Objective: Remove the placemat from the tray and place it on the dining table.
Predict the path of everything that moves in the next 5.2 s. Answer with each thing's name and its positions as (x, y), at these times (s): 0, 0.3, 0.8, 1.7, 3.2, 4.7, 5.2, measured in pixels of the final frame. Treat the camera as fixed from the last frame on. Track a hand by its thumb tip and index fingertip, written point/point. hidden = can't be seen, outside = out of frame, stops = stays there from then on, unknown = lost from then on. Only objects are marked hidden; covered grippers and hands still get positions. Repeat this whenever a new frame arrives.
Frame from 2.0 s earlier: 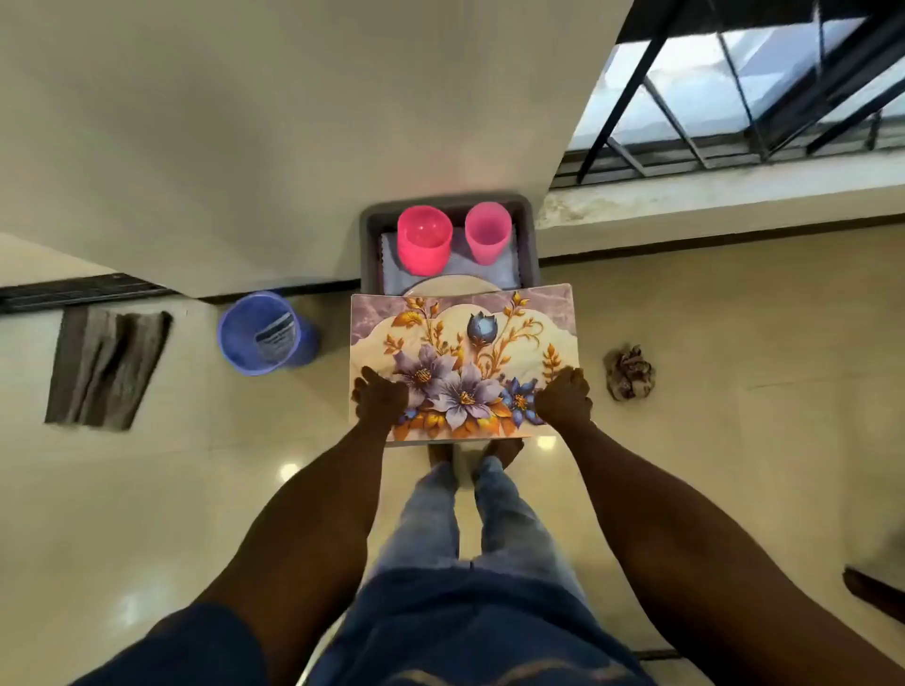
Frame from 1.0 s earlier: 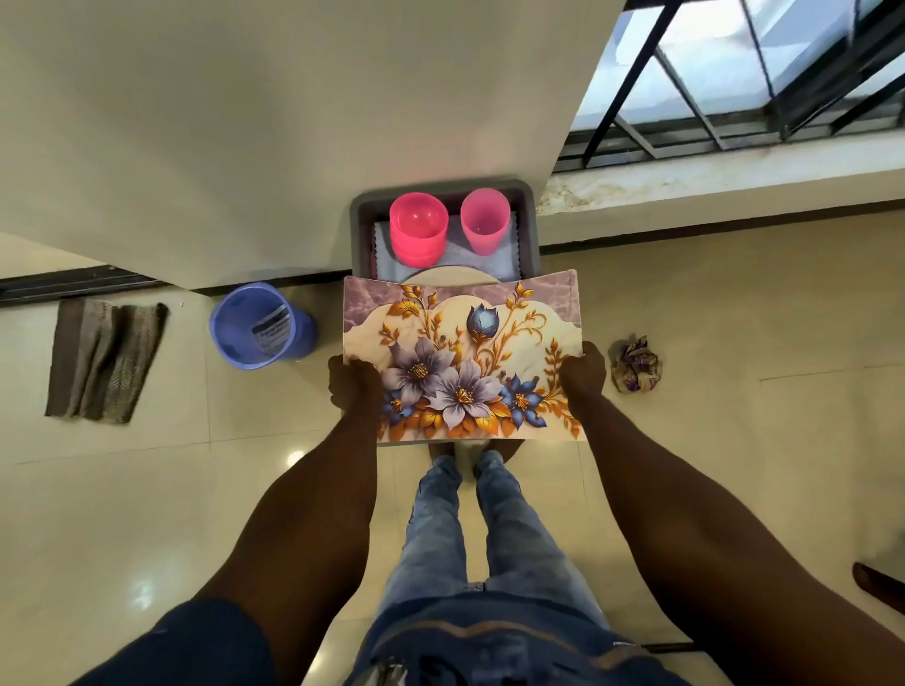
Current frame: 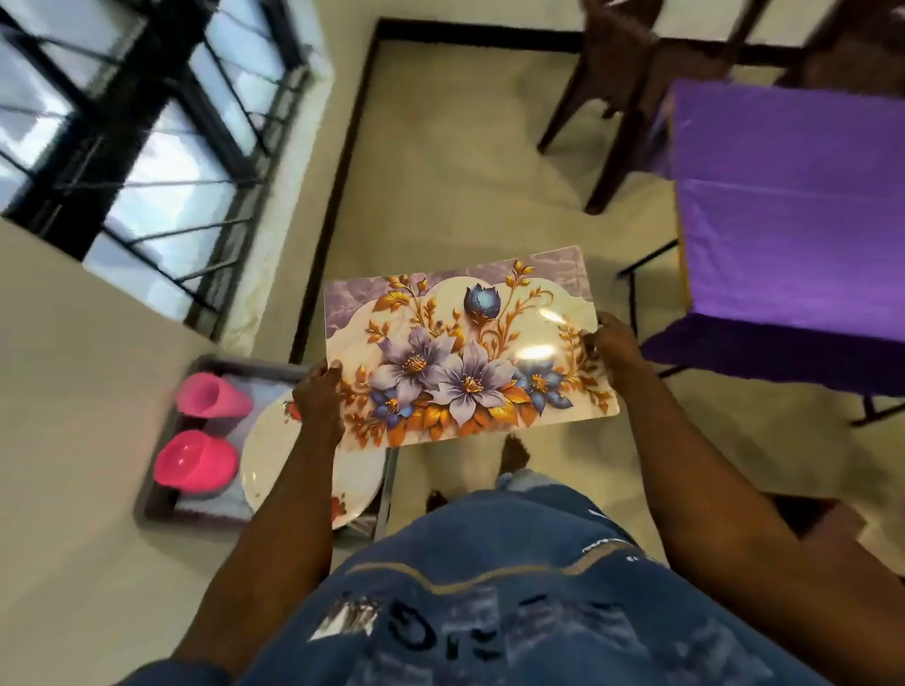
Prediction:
floral placemat: (467, 351) (580, 349) (780, 321) (863, 260) (886, 260) (903, 255) outside
left hand: (343, 358)/(342, 364) (452, 321)/(450, 318) (649, 279)/(643, 282) (752, 231)/(750, 237) (767, 248)/(751, 251) (799, 244)/(777, 250) (832, 213)/(794, 224)
right hand: (588, 341)/(581, 321) (716, 378)/(707, 357) outside outside outside outside outside

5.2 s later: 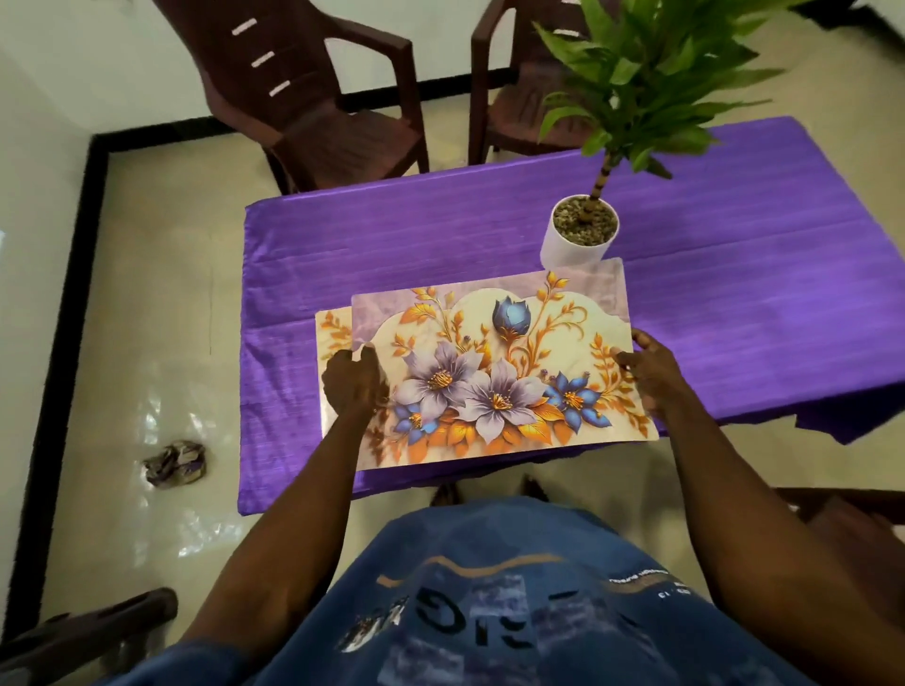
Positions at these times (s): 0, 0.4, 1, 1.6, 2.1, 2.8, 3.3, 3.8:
floral placemat: (498, 368) (576, 373) (711, 335) (700, 321) (693, 322) (688, 322) stops
left hand: (364, 345)/(352, 356) (466, 341)/(454, 325) (659, 320)/(643, 308) (665, 300)/(648, 291) (679, 323)/(651, 311) (693, 338)/(663, 325) stops
right hand: (613, 357)/(615, 337) (721, 372)/(728, 352) outside (896, 292)/(882, 283) (850, 292)/(850, 273) (809, 305)/(805, 280) stops

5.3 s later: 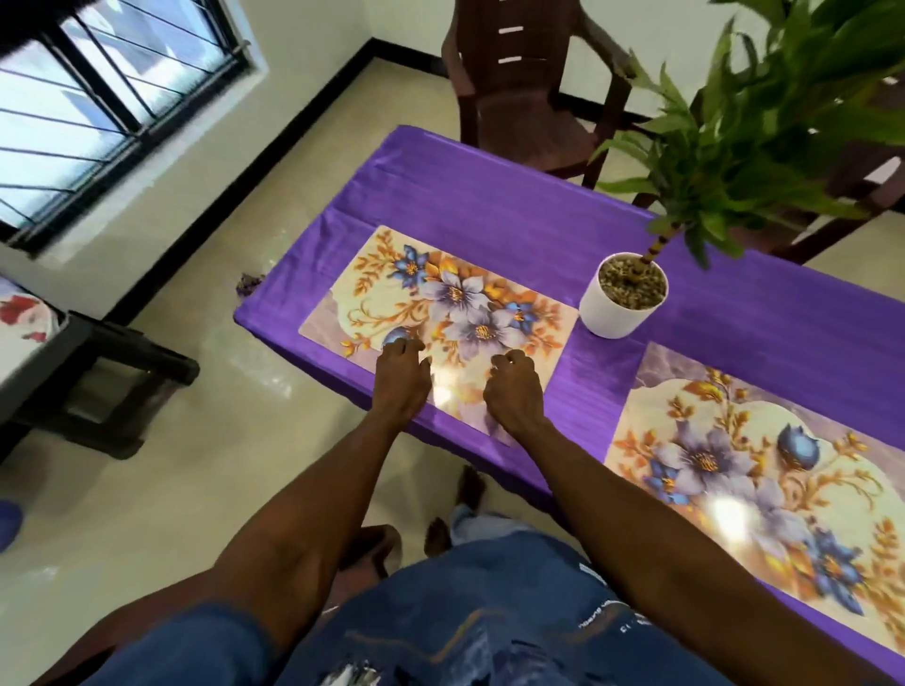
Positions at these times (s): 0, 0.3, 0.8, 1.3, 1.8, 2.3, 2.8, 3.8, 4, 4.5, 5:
floral placemat: (441, 328) (442, 327) (435, 318) (428, 315) (428, 314) (401, 311) (410, 311) (408, 313) (397, 308) (386, 302) (344, 265)
left hand: (425, 360)/(418, 347) (402, 329)/(396, 316) (377, 294)/(371, 283) (343, 283)/(332, 276) (348, 276)/(336, 273) (322, 269)/(316, 263) (340, 267)/(331, 265) (335, 268)/(329, 269) (327, 258)/(321, 261) (320, 259)/(317, 253) (275, 233)/(287, 228)
right hand: (496, 376)/(493, 383) (472, 349)/(475, 332) (431, 325)/(439, 308) (403, 318)/(424, 298) (398, 325)/(423, 299) (376, 315)/(400, 295) (387, 324)/(410, 304) (386, 322)/(405, 302) (375, 318)/(396, 296) (368, 318)/(389, 296) (378, 246)/(401, 236)

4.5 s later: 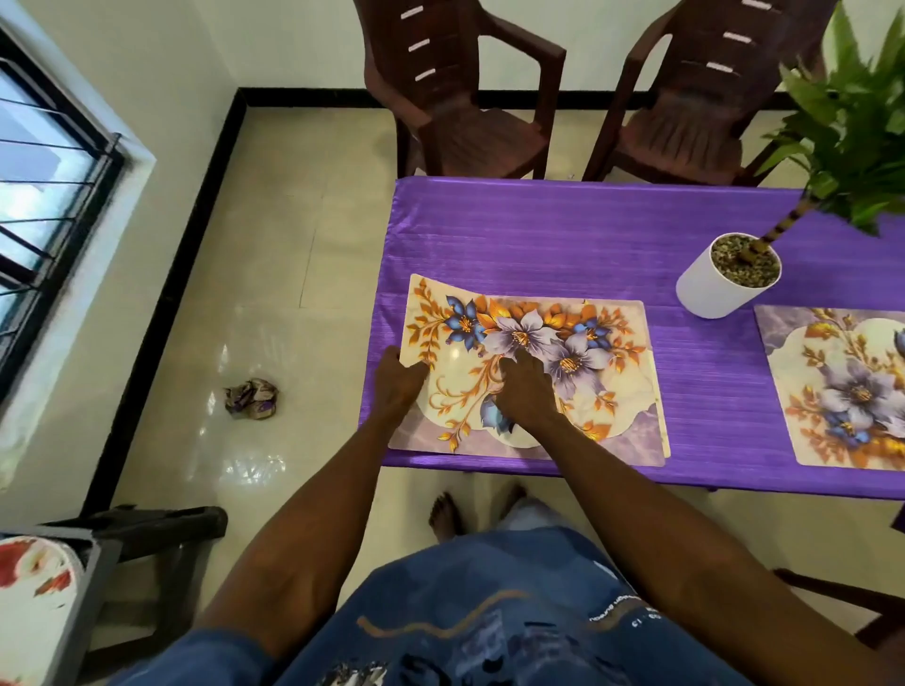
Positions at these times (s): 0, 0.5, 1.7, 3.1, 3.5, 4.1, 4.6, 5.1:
floral placemat: (526, 375) (474, 356) (245, 253) (475, 160) (493, 193) (537, 221) (552, 225) (550, 224)
left hand: (432, 358)/(414, 352) (382, 352)/(375, 339) (155, 253)/(161, 251) (532, 90)/(540, 101) (574, 131)/(589, 139) (631, 210)/(643, 216) (645, 224)/(651, 231) (648, 225)/(657, 231)
right hand: (501, 397)/(505, 365) (498, 322)/(512, 302) (332, 233)/(338, 231) (448, 225)/(451, 225) (439, 247)/(443, 255) (461, 240)/(459, 236) (460, 221)/(446, 235) (486, 224)/(471, 240)

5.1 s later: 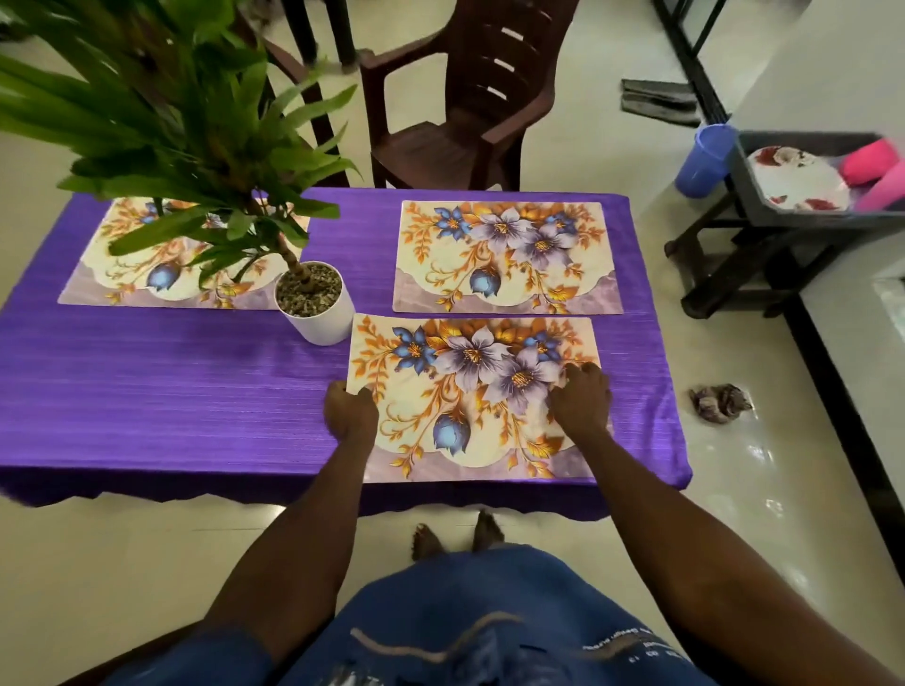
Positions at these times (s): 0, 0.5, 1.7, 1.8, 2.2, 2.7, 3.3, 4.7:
floral placemat: (478, 396) (477, 391) (476, 394) (477, 392) (475, 396) (472, 401) (469, 399) (452, 411)
left hand: (364, 388)/(352, 388) (366, 383)/(354, 383) (362, 379)/(353, 373) (362, 380)/(352, 372) (362, 388)/(348, 384) (369, 389)/(361, 382) (368, 389)/(363, 380) (346, 410)/(342, 397)
right hand: (556, 392)/(569, 374) (551, 393)/(569, 371) (533, 406)/(551, 385) (533, 406)/(551, 385) (534, 410)/(551, 387) (529, 403)/(555, 380) (493, 379)/(508, 323) (491, 365)/(515, 332)

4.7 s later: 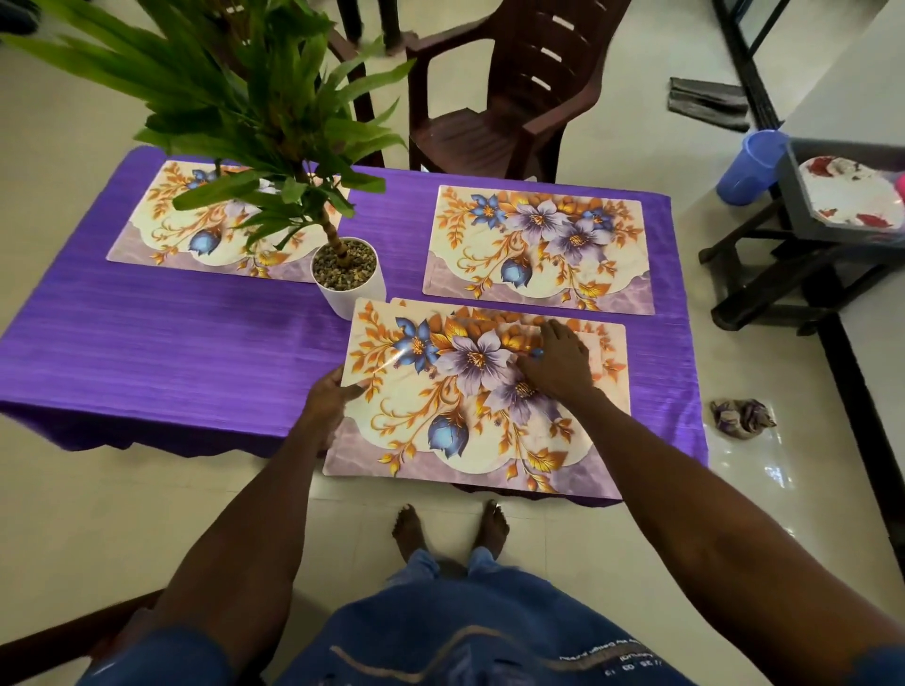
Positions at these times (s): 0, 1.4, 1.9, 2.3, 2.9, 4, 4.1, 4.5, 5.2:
floral placemat: (474, 396) (162, 355) (160, 343) (153, 343) stops
left hand: (370, 385)/(367, 372) (53, 336)/(58, 332) (72, 328)/(65, 330) (87, 346)/(72, 331) (88, 341)/(73, 328) (87, 345)/(72, 330) (87, 344)/(73, 330) (84, 344)/(71, 328) outside
right hand: (516, 354)/(542, 323) (273, 340)/(289, 332) (274, 338)/(297, 337) (228, 356)/(258, 341) (232, 353)/(270, 330) (230, 357)/(266, 332) (229, 357)/(266, 332) (227, 358)/(265, 334) (125, 340)/(148, 318)

